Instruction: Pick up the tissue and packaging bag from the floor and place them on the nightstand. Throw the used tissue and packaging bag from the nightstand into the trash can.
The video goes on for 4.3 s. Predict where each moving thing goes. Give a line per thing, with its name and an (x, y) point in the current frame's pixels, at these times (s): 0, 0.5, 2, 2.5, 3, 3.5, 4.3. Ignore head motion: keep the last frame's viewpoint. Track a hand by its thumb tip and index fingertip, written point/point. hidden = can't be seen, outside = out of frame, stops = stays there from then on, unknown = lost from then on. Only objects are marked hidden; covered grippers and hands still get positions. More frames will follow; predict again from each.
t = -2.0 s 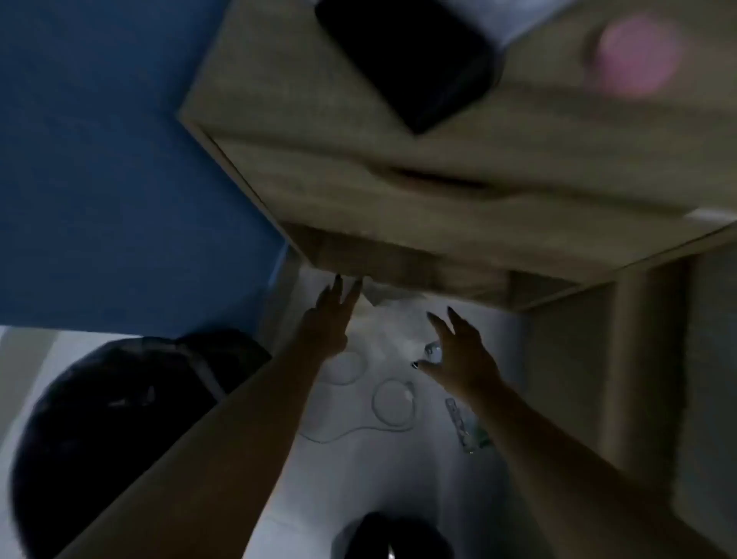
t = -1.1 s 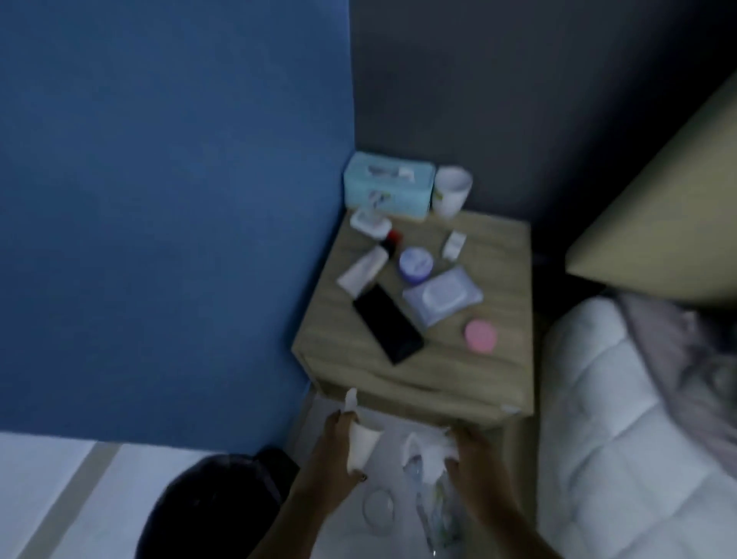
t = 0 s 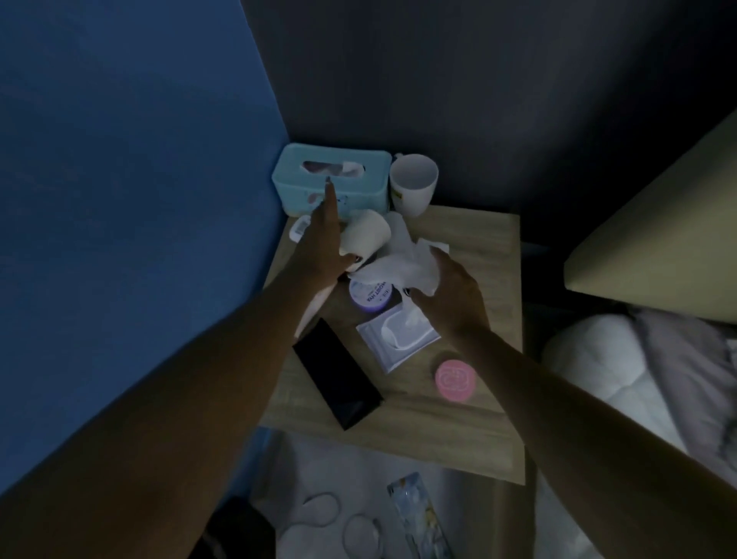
crumpled white tissue: (403, 263) (417, 278) stops
white charging cable: (340, 527) (340, 527) (345, 535) outside (327, 307) (329, 352) (323, 339)
colorful scissors packaging bag: (420, 519) (420, 519) outside outside (557, 327) (492, 310) (490, 310)
left hand: (358, 257)/(323, 185) (302, 387)/(260, 332) (337, 558)/(335, 557) outside/(314, 544) (292, 296)/(307, 289) (328, 309)/(328, 296) (298, 299)/(281, 269)
right hand: (406, 288)/(432, 247) (411, 391)/(439, 336) outside outside/(566, 551) (521, 332)/(584, 297) (473, 310)/(512, 288) (458, 287)/(478, 238)

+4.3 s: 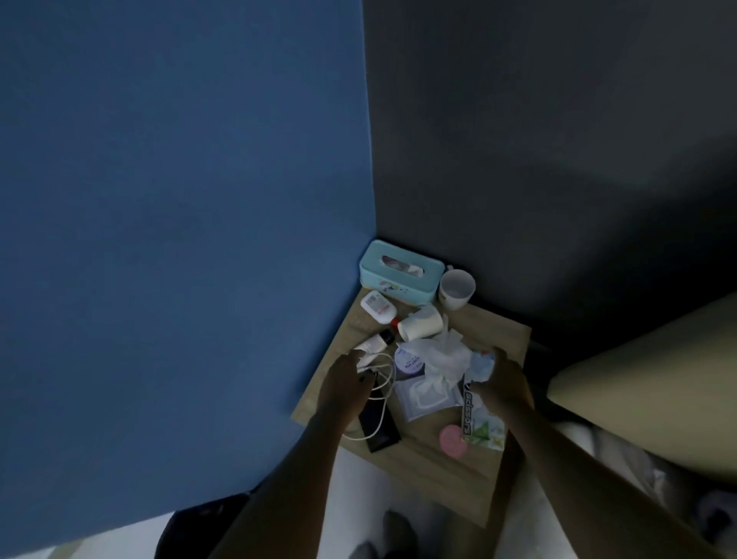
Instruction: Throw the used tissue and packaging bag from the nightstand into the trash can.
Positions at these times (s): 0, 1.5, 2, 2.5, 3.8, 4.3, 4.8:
white paper cup stuffed with tissue: (420, 324) (420, 324) (423, 322) (423, 304) (230, 533) outside (199, 550)
crumpled white tissue: (442, 356) (442, 356) (438, 355) (433, 345) (306, 514) outside (220, 522)
white charging cable: (374, 392) (366, 411) stops
colorful scissors packaging bag: (484, 402) (495, 428) (491, 419) (491, 419) (491, 419) hidden hidden
black rectangular power bank: (377, 420) (375, 415) (369, 399) stops
left hand: (371, 373)/(363, 350) (432, 484)/(411, 455) (429, 349)/(408, 325) (433, 335)/(416, 303) outside outside outside
right hand: (465, 384)/(486, 353) (487, 452)/(501, 410) (448, 374)/(457, 337) (447, 359)/(444, 344) (321, 542)/(308, 524) outside (226, 535)/(217, 529)

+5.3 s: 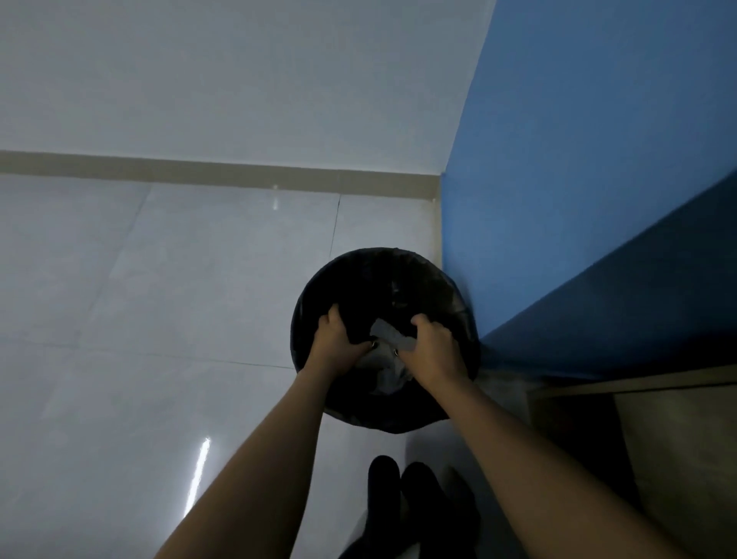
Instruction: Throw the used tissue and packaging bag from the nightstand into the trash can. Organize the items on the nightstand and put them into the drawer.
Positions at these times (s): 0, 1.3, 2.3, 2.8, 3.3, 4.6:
colorful scissors packaging bag: hidden hidden hidden outside (427, 380) (379, 454)
left hand: (375, 343)/(334, 302) outside outside (366, 424)/(367, 412) (309, 340)/(280, 304) (317, 405)/(307, 360)

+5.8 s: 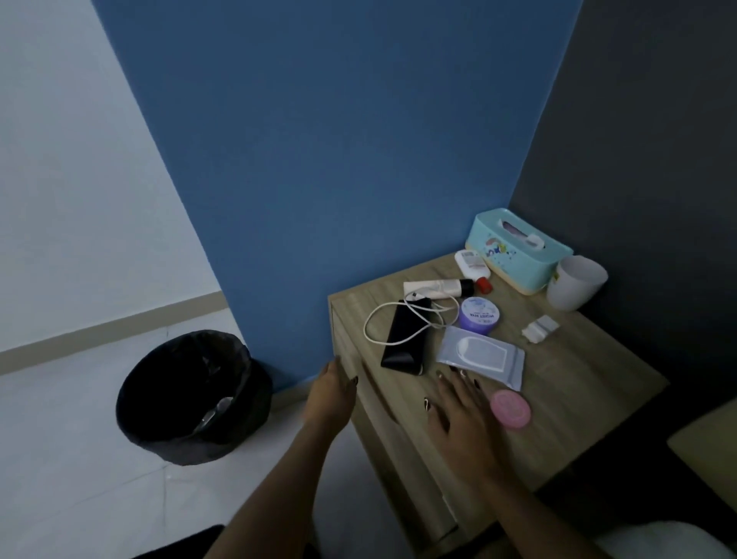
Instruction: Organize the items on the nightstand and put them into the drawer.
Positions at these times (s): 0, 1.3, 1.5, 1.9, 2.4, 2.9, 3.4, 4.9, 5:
wooden nightstand drawer: (388, 435) (345, 444) (332, 463) (340, 462) (337, 457) stops
black rectangular power bank: (407, 335) (407, 335) (407, 335) (407, 335) (408, 333) (420, 329) (387, 387) (286, 411) (289, 407)
left hand: (355, 376)/(340, 355) (299, 406)/(266, 359) (268, 418)/(238, 372) (273, 419)/(238, 374) (263, 410)/(238, 369) (264, 411)/(235, 369) (267, 412)/(237, 369) (245, 360)/(244, 366) (242, 360)/(240, 369)
right hand: (432, 405)/(437, 377) (436, 407)/(441, 379) (436, 410)/(441, 383) (424, 411)/(438, 377) (376, 361)/(429, 327) (396, 349)/(424, 338) (364, 426)/(389, 395) (283, 443)/(298, 395) (284, 432)/(291, 385)

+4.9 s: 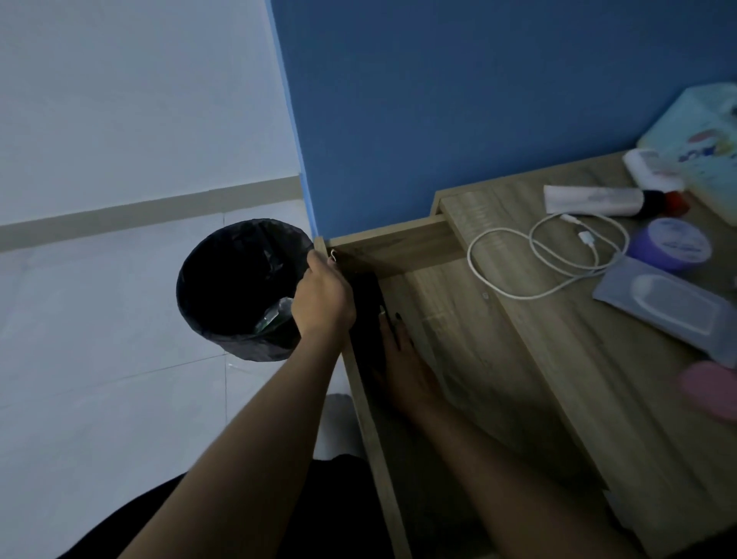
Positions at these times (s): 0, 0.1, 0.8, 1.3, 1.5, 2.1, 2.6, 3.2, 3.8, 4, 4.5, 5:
lavender wet wipes pack: (671, 309) (671, 309) (641, 290) (665, 282) (692, 233) (408, 293) (406, 291) (416, 304) stops
round pink container: (712, 390) (712, 390) (712, 390) (712, 390) (712, 390) (712, 390) (712, 390) (712, 390) (712, 390) (707, 382) (602, 341) (393, 389)
left hand: (329, 257)/(324, 265) (325, 256)/(319, 267) (336, 254)/(328, 273) (335, 255)/(327, 272) (334, 256)/(326, 272) (331, 260)/(324, 267) (332, 258)/(324, 262) (336, 258)/(323, 267) (350, 284)/(327, 283) (353, 285)/(328, 281) (354, 282)/(325, 275) (355, 281)/(330, 267)
right hand: (364, 361)/(384, 309) (369, 351)/(381, 297) (626, 324)/(646, 277) (659, 316)/(684, 256) (677, 260)/(698, 204) (392, 300)/(414, 268) (398, 293)/(412, 276) (395, 282)/(409, 265) (666, 370)/(712, 340) (674, 379)/(720, 345) (571, 340)/(601, 296) (385, 391)/(383, 367)

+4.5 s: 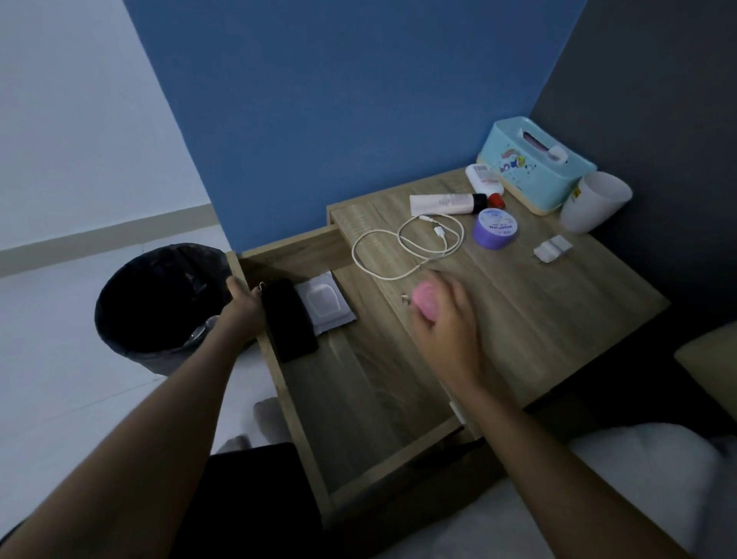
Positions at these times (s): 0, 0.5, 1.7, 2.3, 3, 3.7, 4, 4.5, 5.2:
round pink container: (428, 300) (304, 371) hidden (304, 373) stops
purple jar with white label: (495, 228) (495, 228) (495, 228) (488, 223) (417, 226) (334, 349) (332, 351) (339, 348) (339, 348)
left hand: (260, 287)/(236, 285) (261, 286)/(239, 278) (251, 293)/(228, 286) (254, 291)/(239, 284) (254, 290)/(236, 280) (257, 287)/(228, 280) (256, 290)/(230, 284) (255, 292)/(240, 282) (259, 282)/(276, 300)
right hand: (410, 302)/(424, 269) (297, 374)/(296, 356) (287, 364)/(284, 346) (472, 233)/(495, 202) (392, 237)/(438, 190) (318, 362)/(338, 322) (311, 367)/(331, 323) (441, 294)/(444, 277) (433, 295)/(443, 277)

